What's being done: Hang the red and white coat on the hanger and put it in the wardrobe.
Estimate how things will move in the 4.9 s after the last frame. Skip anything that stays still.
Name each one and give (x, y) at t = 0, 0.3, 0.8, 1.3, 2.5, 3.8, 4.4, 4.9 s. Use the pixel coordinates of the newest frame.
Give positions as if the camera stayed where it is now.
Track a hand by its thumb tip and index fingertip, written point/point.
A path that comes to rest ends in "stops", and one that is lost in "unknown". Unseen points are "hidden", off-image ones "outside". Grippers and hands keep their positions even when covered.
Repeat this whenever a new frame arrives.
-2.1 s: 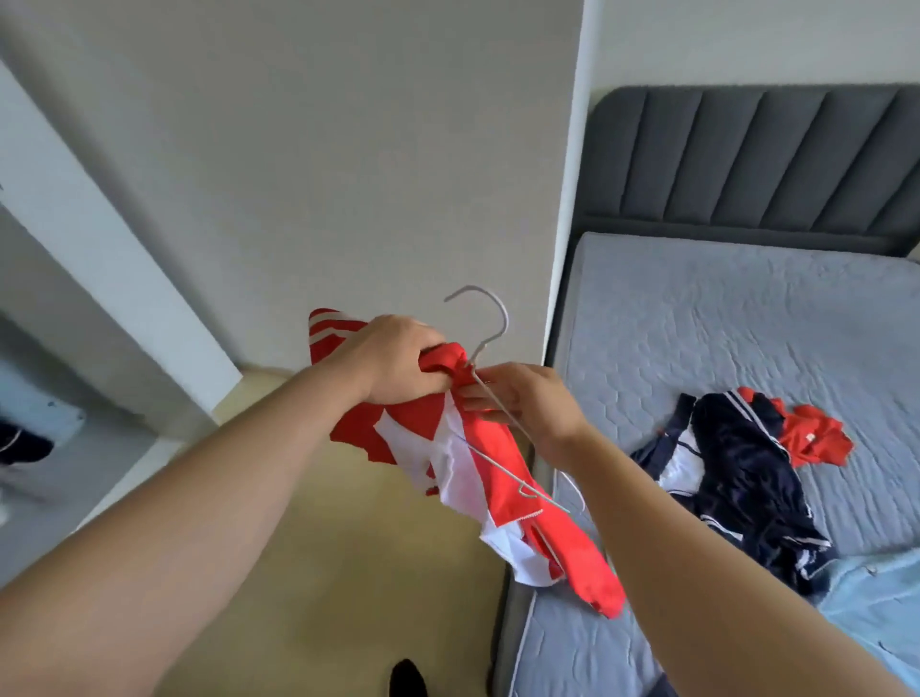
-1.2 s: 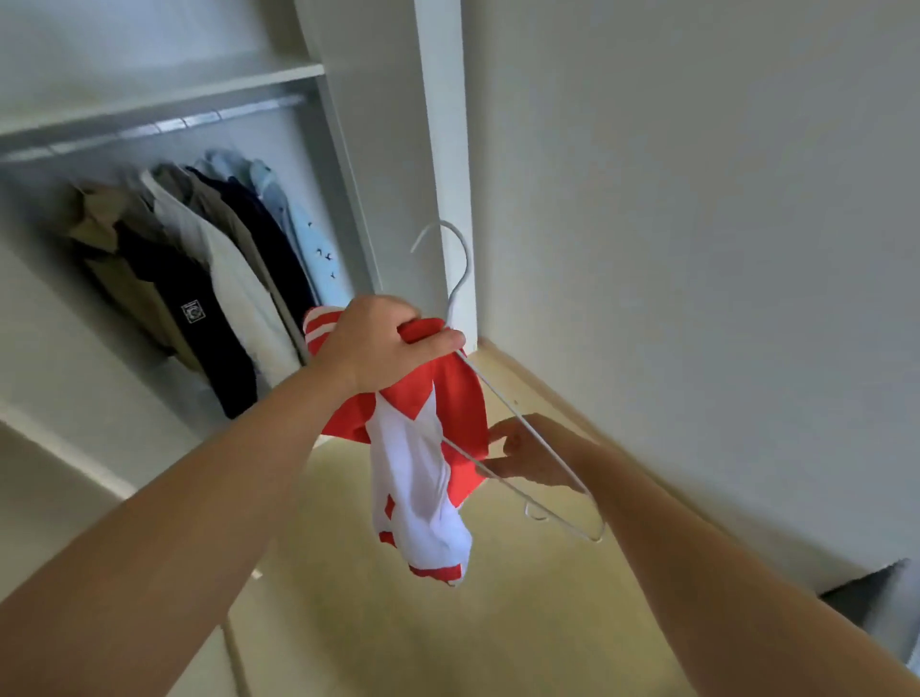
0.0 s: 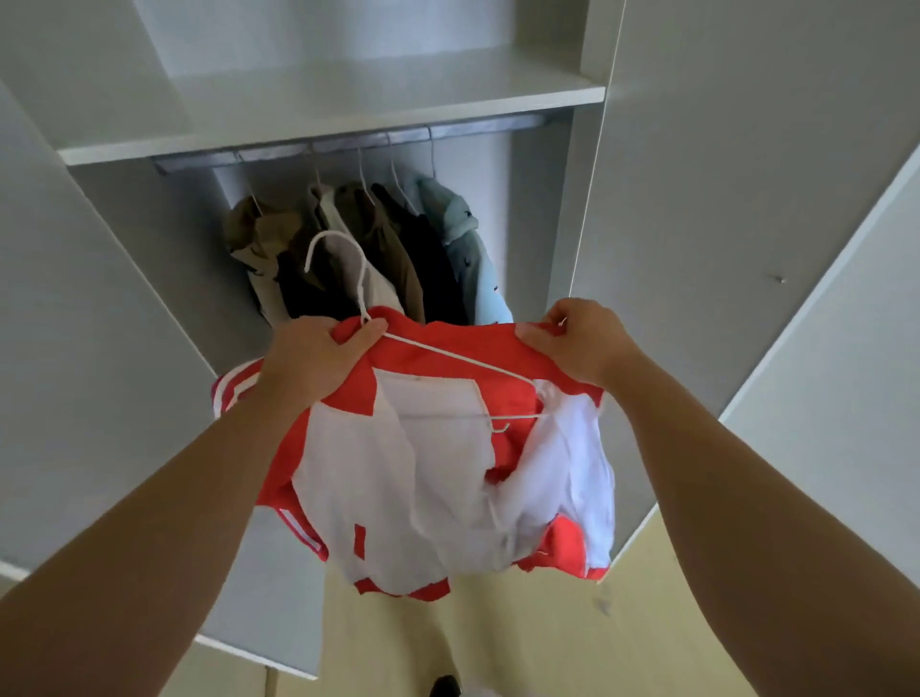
red and white jacket: (438, 446) (441, 369) (516, 355) (586, 374) (488, 298) (491, 252) (503, 274) (495, 293)
white wire hanger: (385, 338) (424, 299) (489, 260) (573, 247) (497, 201) (493, 152) (491, 173) (487, 185)
light blue patterned fleece top: (467, 259) (467, 259) (467, 259) (467, 259) (424, 313) (378, 360) stops
left hand: (379, 317)/(349, 357) (429, 287)/(384, 327) (502, 262)/(469, 296) (579, 251)/(559, 266) (401, 264)/(404, 262) (475, 196)/(473, 193) (479, 215)/(480, 205) (478, 221)/(465, 210)
right hand: (520, 325)/(549, 340) (521, 256)/(536, 279) (533, 278)/(529, 270) (597, 275)/(593, 265) (516, 228)/(516, 222) (511, 173)/(512, 168) (508, 188)/(511, 177) (517, 201)/(513, 178)

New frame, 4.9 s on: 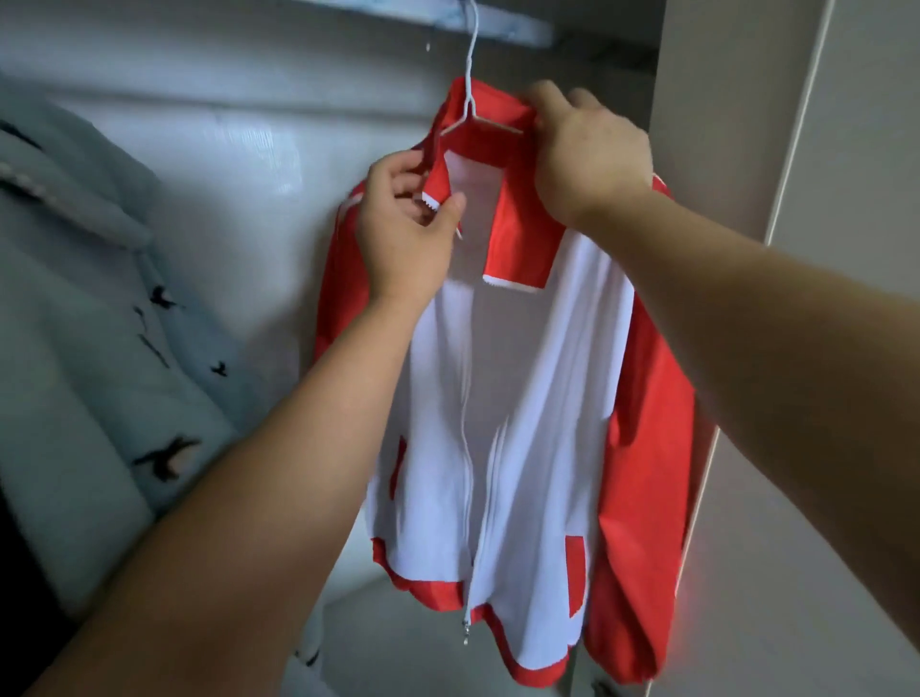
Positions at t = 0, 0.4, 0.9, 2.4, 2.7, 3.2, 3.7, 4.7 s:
red and white jacket: (510, 381) (461, 383) (475, 380) (471, 464) (472, 460) (468, 457) (462, 474) (470, 490)
left hand: (454, 202)/(423, 170) (396, 451)/(391, 453) (413, 517)/(412, 535) (442, 637)/(437, 631) (444, 648)/(441, 642) (460, 638)/(469, 627) (448, 625)/(462, 619) (462, 621)/(452, 646)
right hand: (548, 138)/(531, 91) (512, 370)/(497, 325) (489, 591)/(484, 590) outside outside (486, 660)/(483, 689) (445, 693)/(443, 665) (479, 674)/(493, 672)

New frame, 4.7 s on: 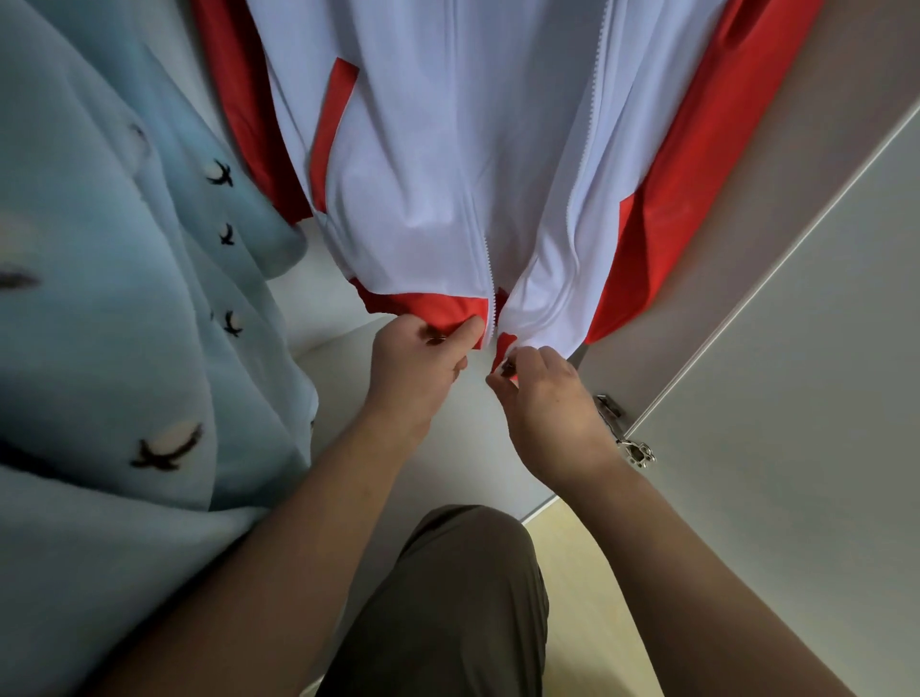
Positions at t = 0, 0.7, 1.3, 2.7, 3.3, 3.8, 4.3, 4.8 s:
red and white jacket: (489, 151) (494, 145) (499, 169) (494, 146) outside outside outside outside
left hand: (477, 319)/(464, 348) (485, 321)/(496, 327) (497, 325)/(479, 349) (481, 369)/(468, 360) (477, 265)/(438, 254) (545, 83)/(496, 136) outside outside
right hand: (494, 376)/(509, 374) (486, 356)/(499, 360) (492, 367)/(504, 371) (483, 377)/(501, 378) (491, 142)/(504, 163) outside outside unknown

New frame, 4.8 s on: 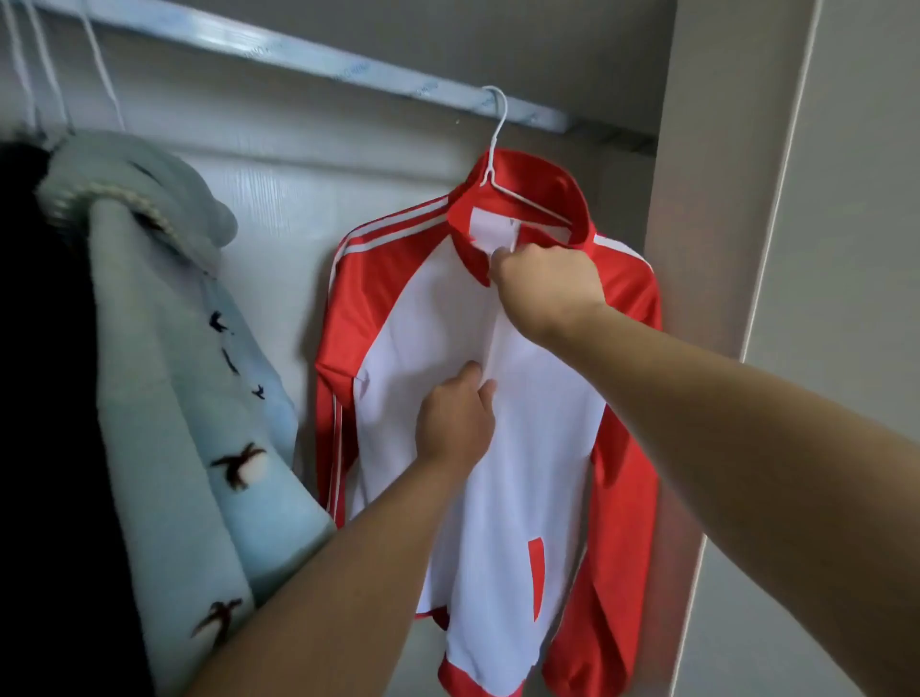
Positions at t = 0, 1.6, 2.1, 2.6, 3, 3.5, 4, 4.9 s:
red and white jacket: (489, 402) (582, 213) (591, 190) (574, 240) (606, 278) (657, 244) (681, 176) (596, 227)
white wire hanger: (492, 172) hidden hidden (505, 163) (532, 178) (598, 156) (594, 92) (545, 110)
right hand: (519, 269)/(511, 264) (544, 151)/(540, 182) (568, 146)/(549, 162) (604, 200)/(590, 199) (600, 147)/(637, 206) (681, 160)/(749, 191) (652, 111)/(720, 166) (662, 199)/(676, 232)

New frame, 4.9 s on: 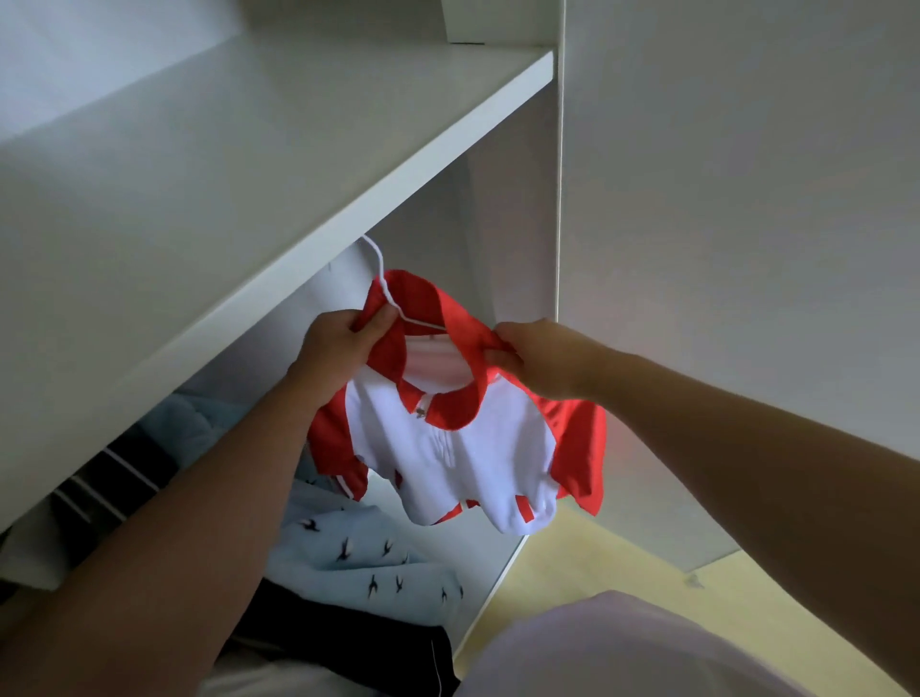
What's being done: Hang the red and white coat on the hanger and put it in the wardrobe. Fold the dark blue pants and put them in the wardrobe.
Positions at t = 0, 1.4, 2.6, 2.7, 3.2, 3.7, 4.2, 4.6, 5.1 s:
red and white jacket: (460, 424) (473, 419) (381, 413) (395, 415) (392, 371) hidden hidden hidden hidden
white wire hanger: (395, 308) (397, 310) hidden hidden (297, 264) hidden hidden hidden hidden
left hand: (388, 304)/(372, 352) (394, 321)/(390, 300) (251, 260)/(244, 271) (258, 255)/(253, 265) (535, 323)/(529, 334) outside unknown
right hand: (488, 354)/(501, 354) (485, 329)/(511, 338) (424, 375)/(420, 379) (432, 374)/(425, 379) (587, 358)/(573, 380) outside unknown

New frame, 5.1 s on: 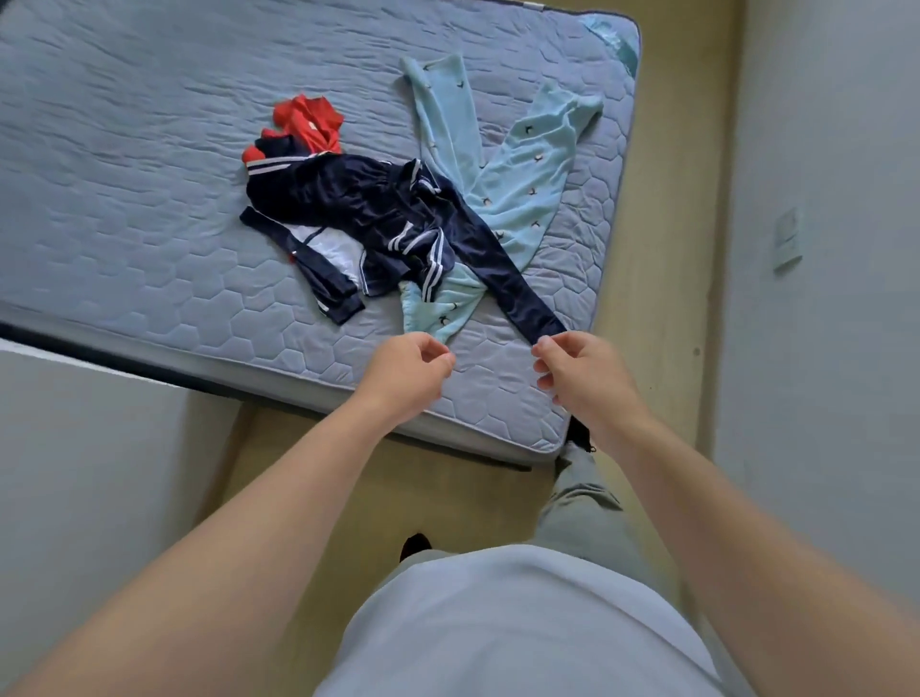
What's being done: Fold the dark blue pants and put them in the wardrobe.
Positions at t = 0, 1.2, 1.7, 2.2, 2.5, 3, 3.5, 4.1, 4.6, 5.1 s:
dark blue pants with white stripes: (460, 244) (460, 225) (451, 234) (411, 149) (406, 84) outside (499, 27) outside outside outside
left hand: (449, 352)/(451, 361) (451, 247)/(438, 241) (426, 157)/(447, 161) outside outside unknown
right hand: (541, 335)/(532, 352) (506, 229)/(510, 248) (473, 234)/(460, 208) (440, 48)/(431, 39) outside outside outside outside unknown

